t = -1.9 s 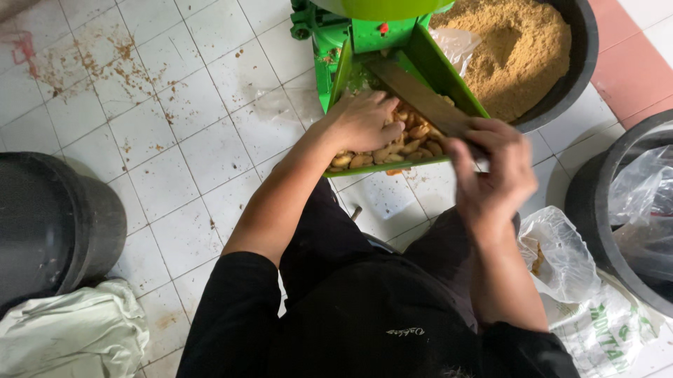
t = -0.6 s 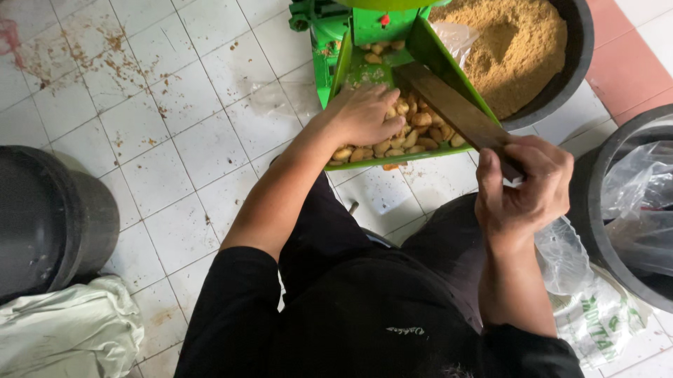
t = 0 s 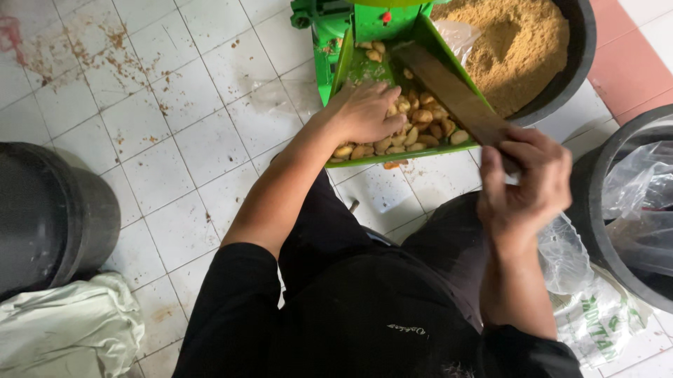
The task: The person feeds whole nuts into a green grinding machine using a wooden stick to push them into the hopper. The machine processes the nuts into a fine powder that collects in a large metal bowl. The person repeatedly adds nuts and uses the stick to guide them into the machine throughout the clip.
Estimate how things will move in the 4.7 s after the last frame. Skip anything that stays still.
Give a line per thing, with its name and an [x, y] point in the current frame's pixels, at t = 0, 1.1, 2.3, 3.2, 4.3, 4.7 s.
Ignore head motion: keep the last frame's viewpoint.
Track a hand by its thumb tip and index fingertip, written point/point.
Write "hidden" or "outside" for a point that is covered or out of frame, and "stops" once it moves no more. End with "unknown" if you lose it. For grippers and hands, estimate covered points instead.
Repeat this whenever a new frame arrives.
flat wooden stick: [456, 100] [436, 104] [465, 112] [440, 101] [515, 121] [465, 98]
right hand: [488, 143]/[504, 151] [467, 144]/[485, 146] [487, 146]/[511, 145] [462, 142]/[482, 140] [579, 178]/[609, 178] [507, 140]/[525, 141]

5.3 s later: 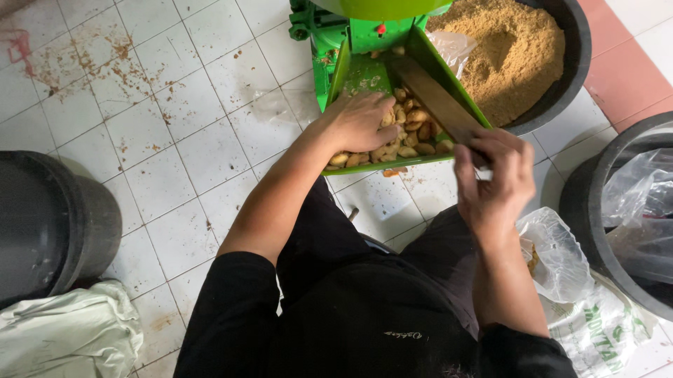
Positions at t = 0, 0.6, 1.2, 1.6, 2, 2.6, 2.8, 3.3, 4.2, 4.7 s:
flat wooden stick: [439, 103] [473, 124] [483, 130] [463, 131] [432, 99] [451, 109] [426, 98] [426, 106] [453, 105] [446, 106]
pile of tan nuts: [406, 130] [407, 131] [403, 129] [403, 133] [404, 131] [404, 128] [406, 131] [403, 131] [404, 130] [383, 139]
right hand: [467, 152]/[486, 154] [519, 164]/[540, 162] [528, 157]/[552, 151] [503, 165]/[529, 169] [463, 133]/[485, 129] [480, 134]/[502, 140] [459, 139]/[479, 141] [454, 135]/[473, 134] [470, 145]/[492, 143] [446, 150]/[473, 141]

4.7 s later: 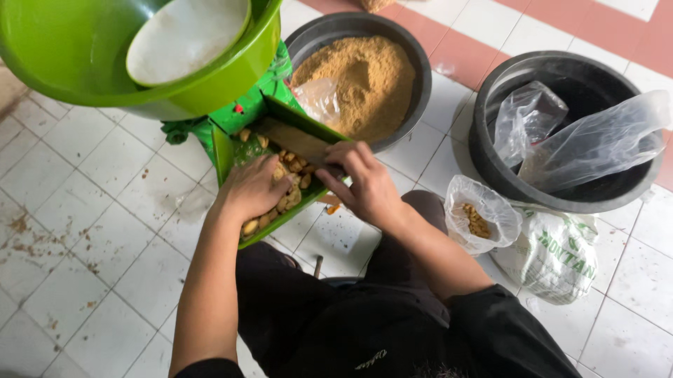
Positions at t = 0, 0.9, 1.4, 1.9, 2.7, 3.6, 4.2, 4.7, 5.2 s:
flat wooden stick: [302, 145] [323, 169] [333, 174] [329, 178] [327, 173] [297, 143] [313, 137] stops
pile of tan nuts: [288, 187] [280, 198] [260, 190] [259, 192] [258, 187] [300, 168] stops
left hand: [290, 178]/[273, 154] [281, 183]/[269, 164] [260, 183]/[248, 162] [257, 186]/[248, 167] [259, 182]/[247, 166] [302, 165]/[277, 141] stops
right hand: [324, 176]/[336, 161] [350, 206]/[362, 193] [349, 216]/[360, 203] [346, 224]/[356, 209] [343, 223]/[352, 205] [328, 158]/[335, 146] [367, 148]/[372, 144] [352, 152]/[358, 148] [351, 151]/[358, 146]

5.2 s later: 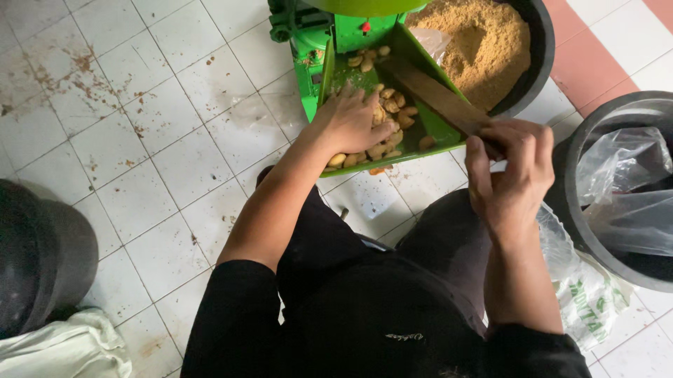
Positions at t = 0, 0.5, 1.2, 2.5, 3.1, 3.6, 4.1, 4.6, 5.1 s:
flat wooden stick: [442, 101] [436, 94] [544, 157] [438, 102] [423, 93] [452, 112] [434, 108] [423, 96] [425, 104]
right hand: [475, 133]/[488, 131] [467, 124]/[481, 123] [604, 195]/[619, 193] [462, 135]/[477, 136] [453, 135]/[469, 133] [486, 138]/[501, 142] [460, 133]/[475, 133] [455, 132]/[467, 130] [466, 129]/[477, 129]

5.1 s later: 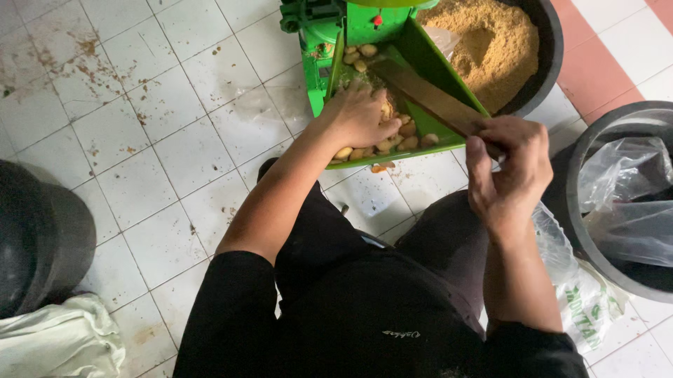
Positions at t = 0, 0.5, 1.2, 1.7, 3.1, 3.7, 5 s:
flat wooden stick: [433, 103] [419, 93] [411, 89] [418, 91] [465, 134] [446, 121] [435, 98]
pile of tan nuts: [395, 132] [397, 131] [399, 128] [398, 130] [353, 121] [386, 133] [401, 121]
left hand: [396, 122]/[378, 91] [397, 120]/[378, 87] [400, 120]/[379, 84] [406, 119]/[382, 93] [378, 80]/[359, 68] [389, 117]/[374, 94] [394, 125]/[379, 96]
right hand: [473, 129]/[484, 130] [452, 138]/[465, 133] [449, 133]/[464, 129] [454, 136]/[463, 130] [486, 182]/[499, 176] [484, 161]/[496, 156] [458, 145]/[469, 141]

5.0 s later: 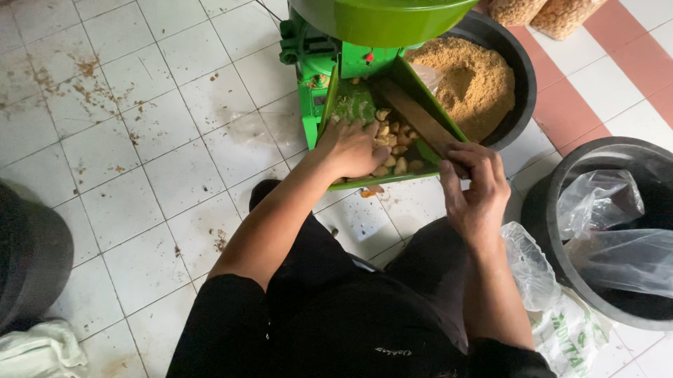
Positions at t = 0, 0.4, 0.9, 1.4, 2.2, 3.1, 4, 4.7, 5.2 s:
flat wooden stick: [423, 124] [413, 126] [485, 151] [504, 171] [430, 130] [432, 133] [375, 110] [374, 117] [448, 133]
left hand: [385, 151]/[370, 124] [385, 151]/[369, 128] [385, 153]/[372, 123] [383, 152]/[373, 121] [382, 153]/[371, 130] [382, 157]/[373, 127] [386, 157]/[376, 126] [386, 157]/[373, 138] [385, 155]/[376, 130]
right hand: [446, 167]/[455, 163] [431, 161]/[442, 152] [552, 201]/[562, 191] [584, 230]/[597, 215] [474, 161]/[487, 163] [476, 162]/[488, 160] [399, 138]/[411, 126] [393, 165]/[404, 153] [493, 161]/[503, 164]

